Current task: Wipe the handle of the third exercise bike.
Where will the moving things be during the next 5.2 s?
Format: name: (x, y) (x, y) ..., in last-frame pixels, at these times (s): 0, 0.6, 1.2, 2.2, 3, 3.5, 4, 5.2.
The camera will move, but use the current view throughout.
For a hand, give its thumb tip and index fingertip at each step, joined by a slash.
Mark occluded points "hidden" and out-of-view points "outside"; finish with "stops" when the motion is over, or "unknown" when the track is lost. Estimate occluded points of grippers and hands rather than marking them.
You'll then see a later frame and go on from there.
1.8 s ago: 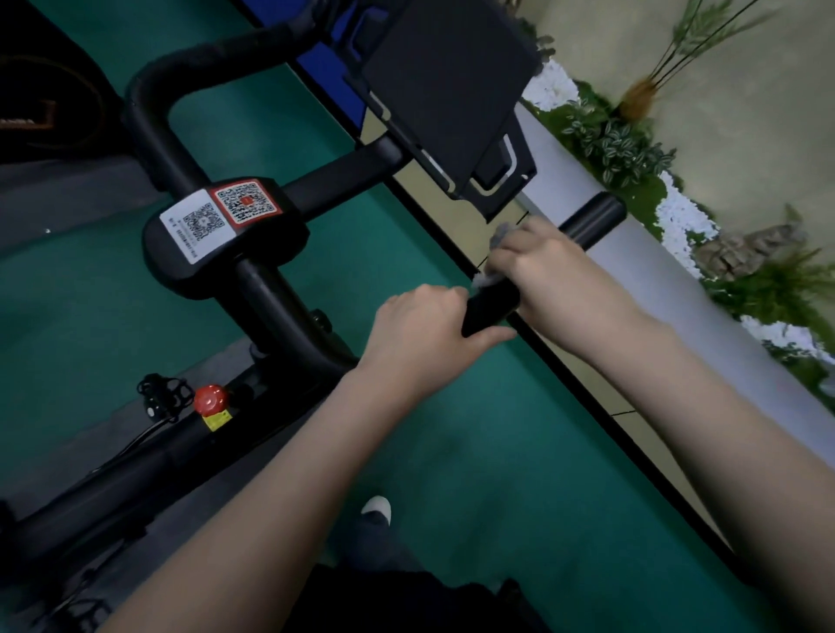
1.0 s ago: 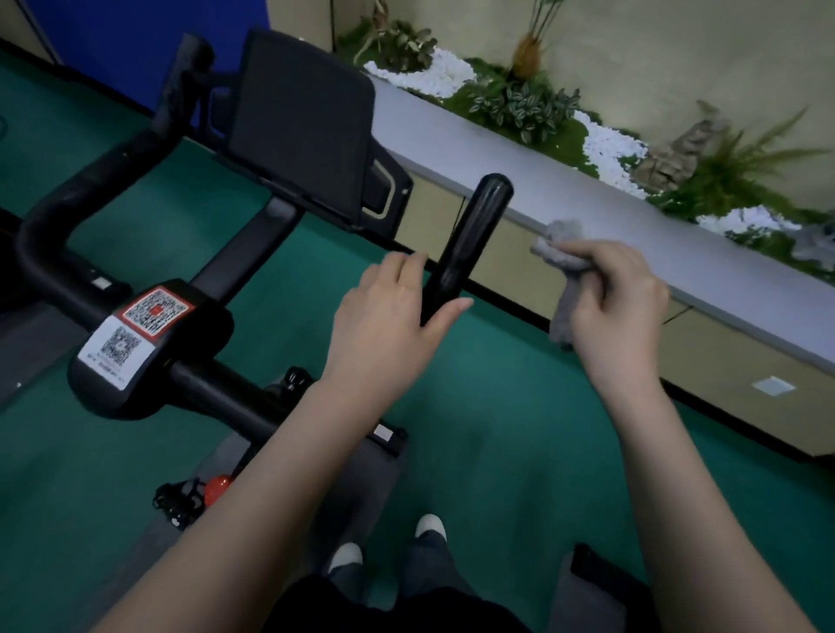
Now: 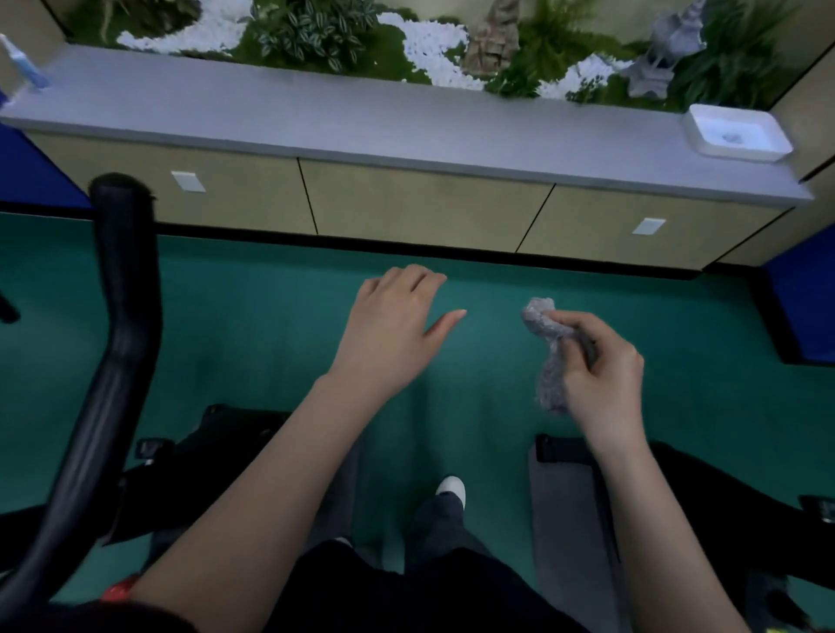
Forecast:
small gray cleaning cloth: (551, 350) (623, 314) (558, 181) (395, 57) (199, 51) (73, 56) outside outside
left hand: (460, 307)/(437, 274) (501, 310)/(477, 284) (451, 227)/(432, 219) (331, 164)/(309, 177) (176, 163)/(155, 182) (106, 190)/(94, 217) (7, 164)/outside outside
right hand: (568, 344)/(544, 319) (634, 310)/(622, 282) (559, 176)/(551, 157) (389, 50)/(382, 44) (189, 45)/(174, 38) (64, 59)/(41, 44) outside outside

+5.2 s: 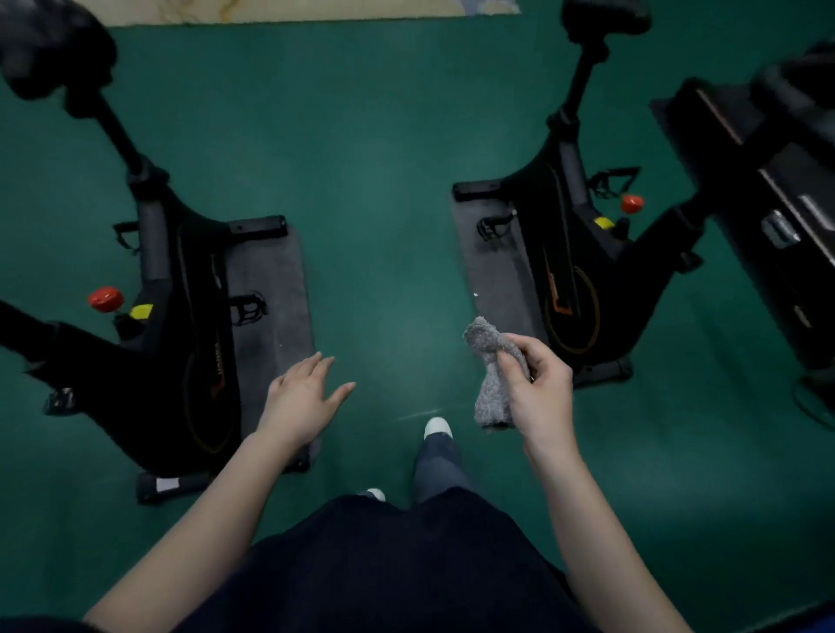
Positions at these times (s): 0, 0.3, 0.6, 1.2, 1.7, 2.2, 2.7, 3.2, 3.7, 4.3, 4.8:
small gray cleaning cloth: (493, 369) (513, 272) (475, 237) (378, 130) (318, 64) (249, 76) (160, 111) (20, 119) outside outside outside
left hand: (351, 380)/(330, 351) (377, 322)/(348, 303) (363, 303)/(331, 294) (295, 205)/(267, 205) (267, 175)/(248, 199) (264, 193)/(252, 228) (214, 235)/(205, 275) (176, 274)/(185, 323) (108, 274)/(122, 326) outside outside
right hand: (500, 355)/(493, 341) (516, 258)/(507, 246) (475, 226)/(465, 215) (374, 123)/(362, 110) (309, 61)/(297, 50) (235, 74)/(225, 72) (144, 114)/(133, 111) (2, 127)/outside outside outside outside

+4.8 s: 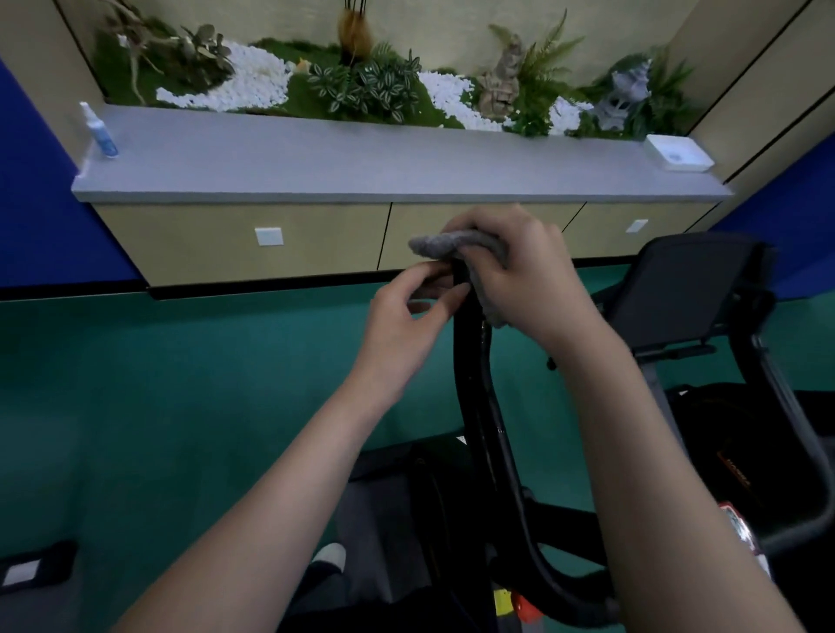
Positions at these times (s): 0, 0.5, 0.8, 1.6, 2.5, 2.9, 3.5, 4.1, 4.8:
small gray cleaning cloth: (470, 255) (485, 286) (488, 325) (469, 280) (441, 326) (427, 313) (425, 320) (504, 315) (491, 262)
left hand: (461, 287)/(459, 269) (457, 288)/(460, 265) (458, 291)/(458, 265) (442, 312)/(445, 302) (456, 367)/(454, 353) (467, 379)/(455, 359) (472, 385)/(459, 362) (453, 349)/(447, 328) (467, 331)/(460, 308)
right hand: (470, 241)/(442, 238) (497, 274)/(484, 243) (500, 324)/(502, 290) (495, 296)/(469, 277) (481, 329)/(446, 318) (451, 304)/(419, 320) (446, 309)/(409, 320) (530, 311)/(514, 297) (498, 260)/(484, 270)

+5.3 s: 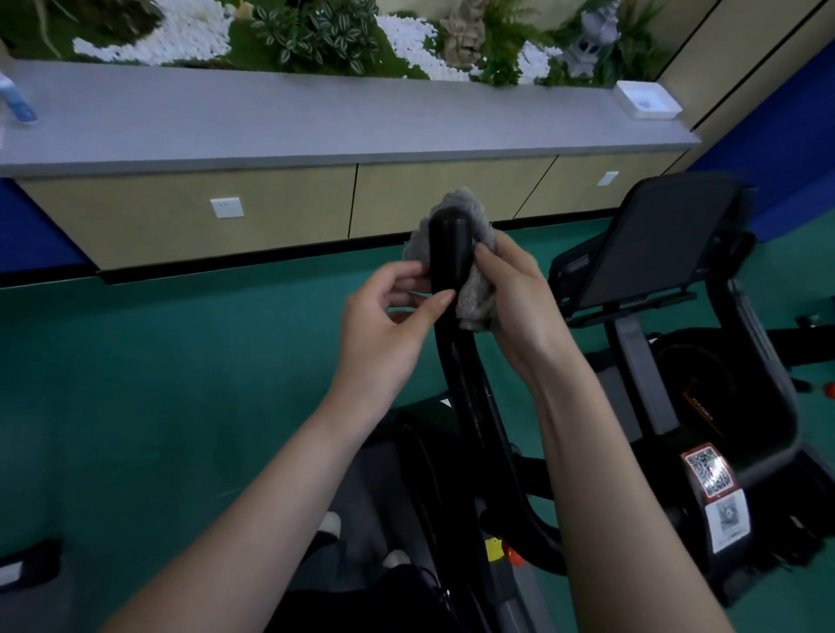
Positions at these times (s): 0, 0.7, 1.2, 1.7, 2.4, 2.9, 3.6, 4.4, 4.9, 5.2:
small gray cleaning cloth: (470, 255) (486, 336) (481, 345) (465, 343) (492, 364) (497, 369) (500, 400) (502, 401) (495, 403) (490, 402)
left hand: (449, 292)/(435, 265) (424, 270)/(415, 233) (490, 264)/(469, 268) (492, 270)/(468, 269) (501, 282)/(471, 279) (497, 273)/(468, 277) (498, 282)/(463, 280) (497, 299)/(477, 294) (482, 293)/(469, 295) (482, 290)/(468, 295)
right hand: (472, 248)/(447, 243) (492, 334)/(475, 311) (481, 354)/(480, 325) (468, 363)/(454, 340) (496, 352)/(478, 338) (492, 352)/(473, 339) (491, 382)/(469, 380) (498, 394)/(509, 384) (479, 403)/(498, 402) (475, 409)/(492, 404)

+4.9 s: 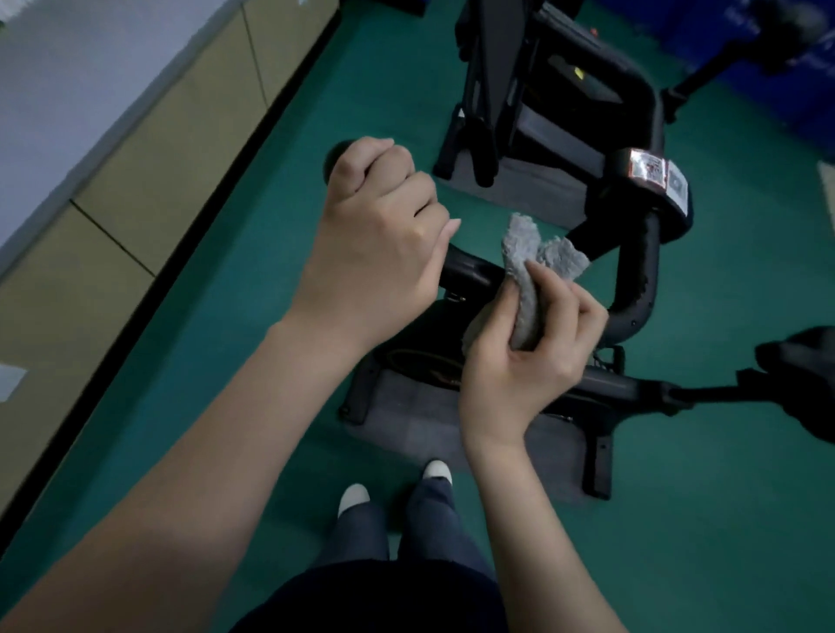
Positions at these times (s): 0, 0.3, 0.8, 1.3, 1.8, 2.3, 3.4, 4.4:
small gray cleaning cloth: (528, 274) (522, 277) (553, 299) (459, 349) (458, 341) (469, 344) (616, 373) (651, 312)
left hand: (440, 201)/(417, 215) (439, 199)/(417, 215) (441, 200)/(417, 216) (448, 202)/(416, 211) (447, 200)/(417, 209) (476, 217)/(453, 228) (508, 254)/(489, 255) (533, 248)/(481, 268)
right hand: (517, 287)/(529, 271) (516, 293)/(525, 277) (541, 318)/(555, 304) (477, 344)/(479, 329) (466, 313)/(481, 311) (476, 314)/(492, 315) (630, 368)/(651, 350) (639, 342)/(640, 307)

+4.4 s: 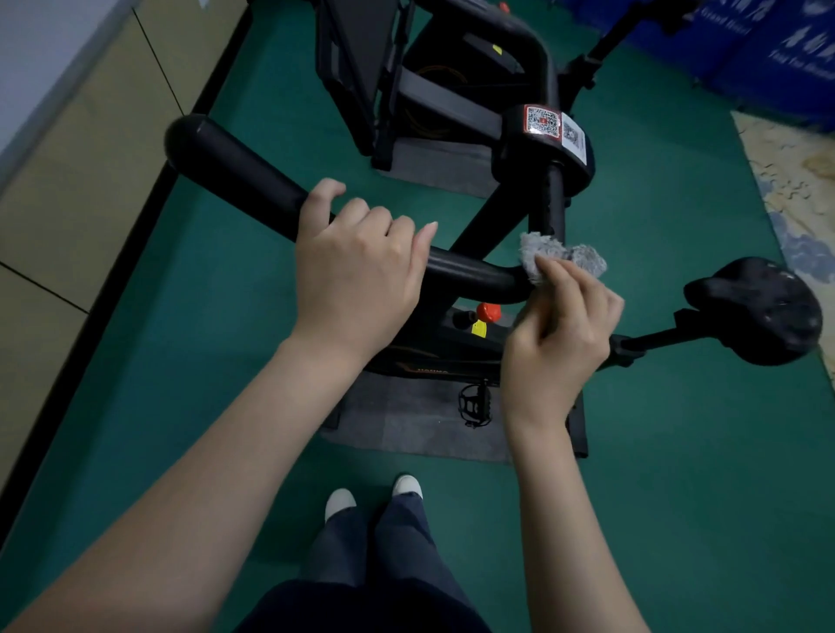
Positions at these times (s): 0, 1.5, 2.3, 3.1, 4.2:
small gray cleaning cloth: (555, 261) (529, 263) (493, 327) (433, 337) (563, 223)
left hand: (422, 212)/(384, 242) (439, 231)/(405, 252) (435, 230)/(404, 249) (438, 231)/(406, 246) (484, 227)/(451, 263)
right hand: (549, 293)/(544, 259) (488, 251)/(465, 263) (504, 322)/(526, 314) (450, 312)/(448, 298) (575, 263)/(550, 237)

